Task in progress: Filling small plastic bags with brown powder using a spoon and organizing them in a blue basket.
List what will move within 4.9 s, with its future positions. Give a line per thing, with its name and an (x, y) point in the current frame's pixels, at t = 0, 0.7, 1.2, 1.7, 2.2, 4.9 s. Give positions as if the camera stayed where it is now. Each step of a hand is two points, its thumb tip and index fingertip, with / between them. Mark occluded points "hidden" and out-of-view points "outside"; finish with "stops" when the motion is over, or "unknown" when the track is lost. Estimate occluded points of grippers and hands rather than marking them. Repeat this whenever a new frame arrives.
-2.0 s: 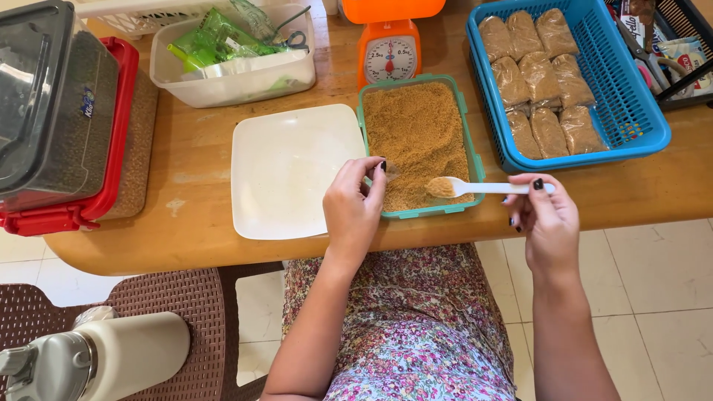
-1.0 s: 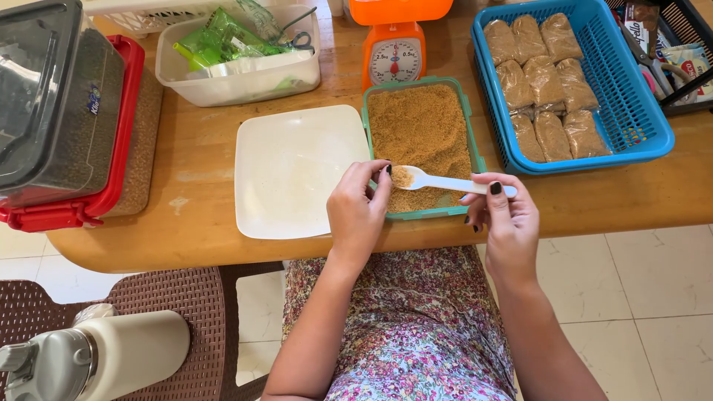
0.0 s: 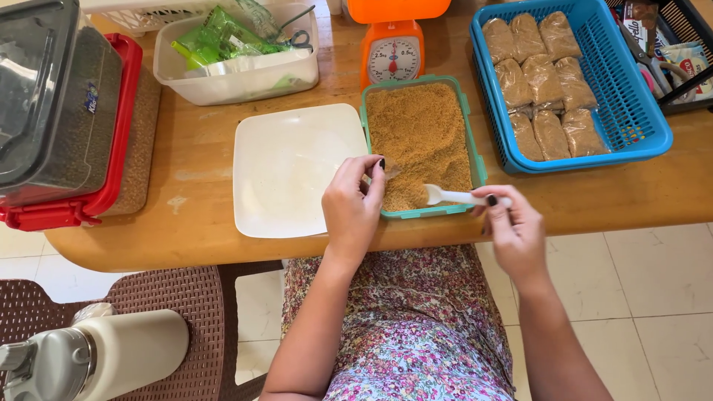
white plastic spoon: (463, 197) (494, 189) (484, 183) (447, 178) (399, 173) (465, 187)
small clear plastic bag of brown powder: (385, 174) (386, 174) (388, 173) (384, 176) (357, 167) outside
left hand: (376, 167)/(382, 161) (378, 166)/(383, 160) (380, 167)/(385, 161) (383, 169)/(388, 163) (353, 159)/(356, 154) outside
right hand: (494, 198)/(473, 195) (545, 189)/(527, 184) (539, 182)/(521, 176) (491, 177)/(471, 172) (439, 191)/(410, 185) (470, 195)/(487, 163)

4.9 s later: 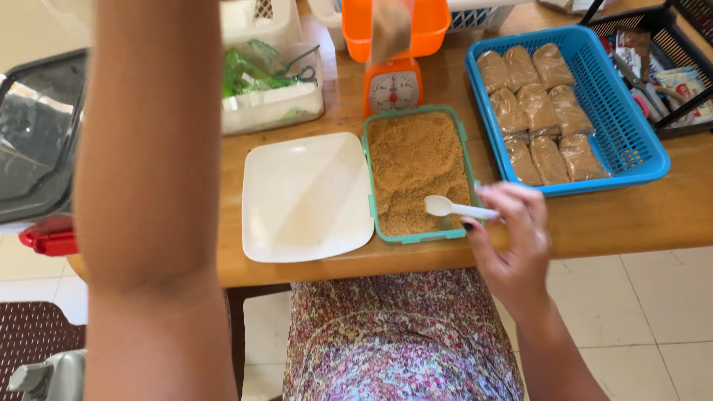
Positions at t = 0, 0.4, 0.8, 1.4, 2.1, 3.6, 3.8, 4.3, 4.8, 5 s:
small clear plastic bag of brown powder: (390, 28) (392, 196) (398, 211) (397, 208) (394, 211) (395, 212) (389, 228) (382, 231) (388, 235) (391, 239)
left hand: outside (338, 62)/(362, 54) (406, 225)/(434, 206) (395, 191)/(425, 185) (392, 190)/(417, 189) (387, 199)/(399, 215) (375, 191)/(386, 207) (365, 188)/(376, 200) (371, 192)/(382, 204) (378, 194)/(388, 206)
right hand: (465, 217)/(479, 187) (384, 279)/(368, 245) (391, 279)/(382, 268) (400, 266)/(391, 260) (399, 267)/(392, 260) (395, 259)/(390, 240) (397, 277)/(388, 244) (403, 263)/(391, 264) (418, 252)/(413, 275) (413, 253)/(400, 261)

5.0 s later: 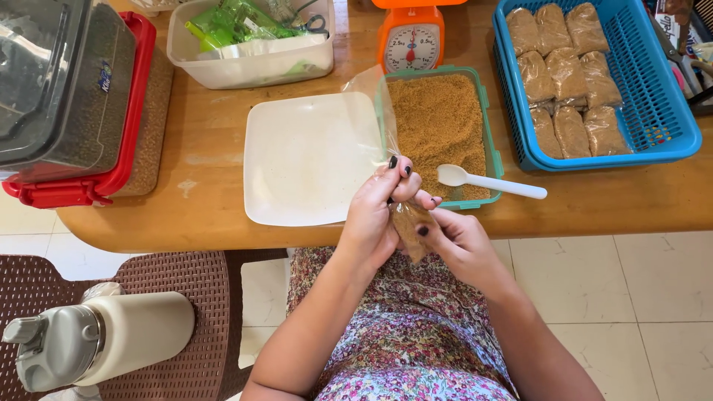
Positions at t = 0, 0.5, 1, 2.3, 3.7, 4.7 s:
small clear plastic bag of brown powder: (404, 208) (411, 191) (405, 180) (402, 200) (402, 204) (411, 169)
left hand: (393, 160)/(404, 174) (406, 163)/(418, 175) (402, 170)/(416, 185) (391, 156)/(404, 171) (391, 160)/(401, 174) (414, 173)/(429, 188)
right hand: (426, 224)/(411, 232) (413, 220)/(410, 217) (410, 224)/(407, 203) (402, 230)/(399, 222) (413, 241)/(409, 240) (413, 230)/(409, 202)

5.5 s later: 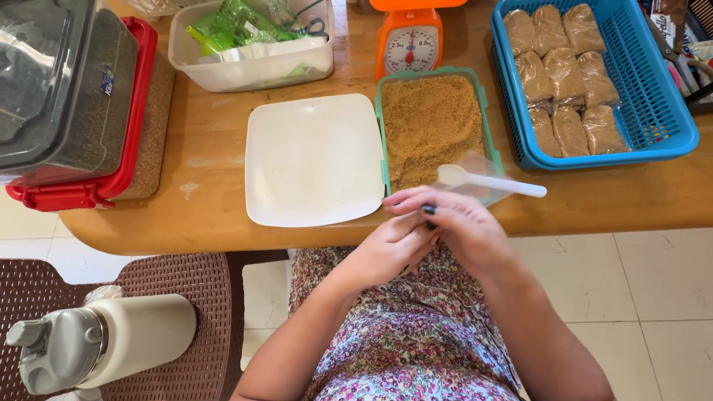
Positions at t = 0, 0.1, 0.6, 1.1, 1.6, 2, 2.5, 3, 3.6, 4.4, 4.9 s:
small clear plastic bag of brown powder: (446, 206) (447, 221) (443, 212) (412, 216) (409, 190) (406, 187) (392, 169) (389, 167) (386, 169) (395, 191) (393, 197)
left hand: (433, 224)/(437, 247) (435, 229)/(437, 252) (433, 223)/(436, 245) (411, 193)/(430, 192) (403, 167)/(419, 185) (406, 164)/(422, 181) (390, 182)/(412, 190) (390, 185)/(409, 193) (388, 185)/(405, 194) (384, 166)/(404, 176) (383, 165)/(398, 171)
right hand: (431, 207)/(400, 206) (449, 195)/(412, 191) (466, 169)/(438, 192) (476, 195)/(434, 134) (411, 219)/(401, 217) (414, 198)/(402, 216) (413, 212)/(405, 224) (411, 216)/(405, 225) (408, 217)/(403, 224) (397, 227)/(394, 194) (406, 214)/(407, 220)

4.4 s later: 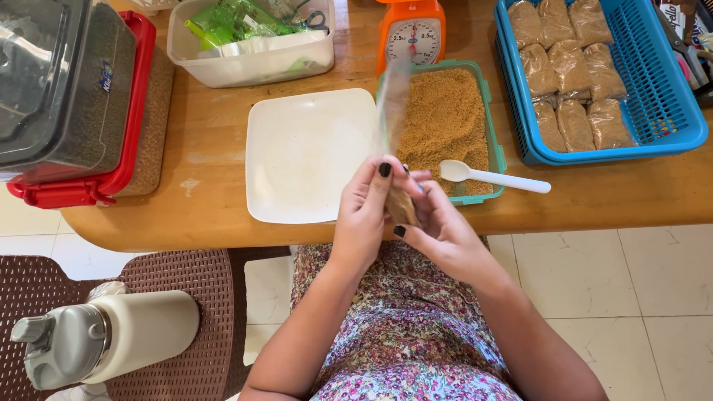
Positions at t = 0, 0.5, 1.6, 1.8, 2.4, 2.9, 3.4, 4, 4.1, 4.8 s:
small clear plastic bag of brown powder: (396, 189) (394, 196) (396, 191) (396, 190) (387, 191) (397, 196) (401, 163) (398, 168) (398, 168) (405, 192)
left hand: (384, 164)/(404, 174) (383, 164)/(399, 169) (382, 155)/(397, 157) (380, 153)/(396, 155) (370, 152)/(385, 152) (386, 159)/(401, 162) (399, 168)/(420, 176) (390, 181)/(406, 193) (390, 181)/(406, 194) (400, 191)/(415, 211)
right hand: (398, 225)/(395, 192) (407, 212)/(408, 219) (399, 235)/(399, 218) (397, 233)/(397, 217) (420, 228)/(410, 232) (402, 229)/(404, 248) (409, 209)/(410, 165) (408, 221)/(408, 190) (407, 222)/(408, 192) (415, 233)/(402, 172)

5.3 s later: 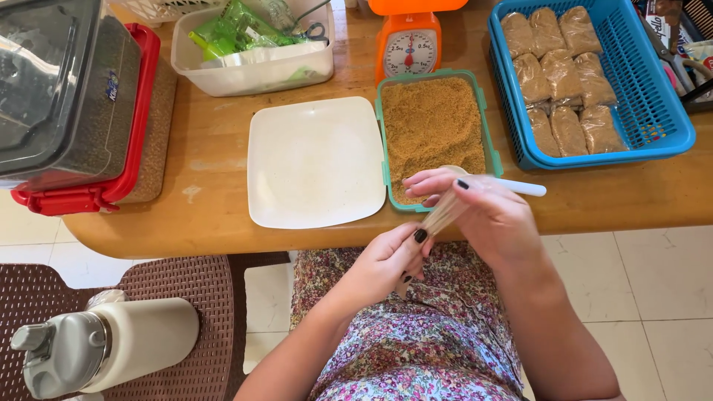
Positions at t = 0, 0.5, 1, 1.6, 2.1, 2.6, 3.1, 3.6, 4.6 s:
small clear plastic bag of brown powder: (432, 223) (413, 213) (407, 219) (433, 160) (410, 183) (429, 179) (416, 164) (415, 167) (415, 190)
left hand: (423, 232)/(431, 255) (407, 217)/(413, 232) (383, 221)/(388, 223) (437, 149)/(448, 137) (388, 180)/(416, 159) (416, 195)/(422, 179) (412, 183)/(413, 165) (411, 200)/(425, 171) (417, 158)/(421, 152)
right hand: (460, 184)/(419, 187) (519, 165)/(507, 111) (431, 222)/(457, 228) (406, 182)/(390, 185) (438, 161)/(422, 184) (426, 168)/(429, 186) (424, 163)/(424, 153) (434, 162)/(455, 118) (430, 172)/(418, 179)

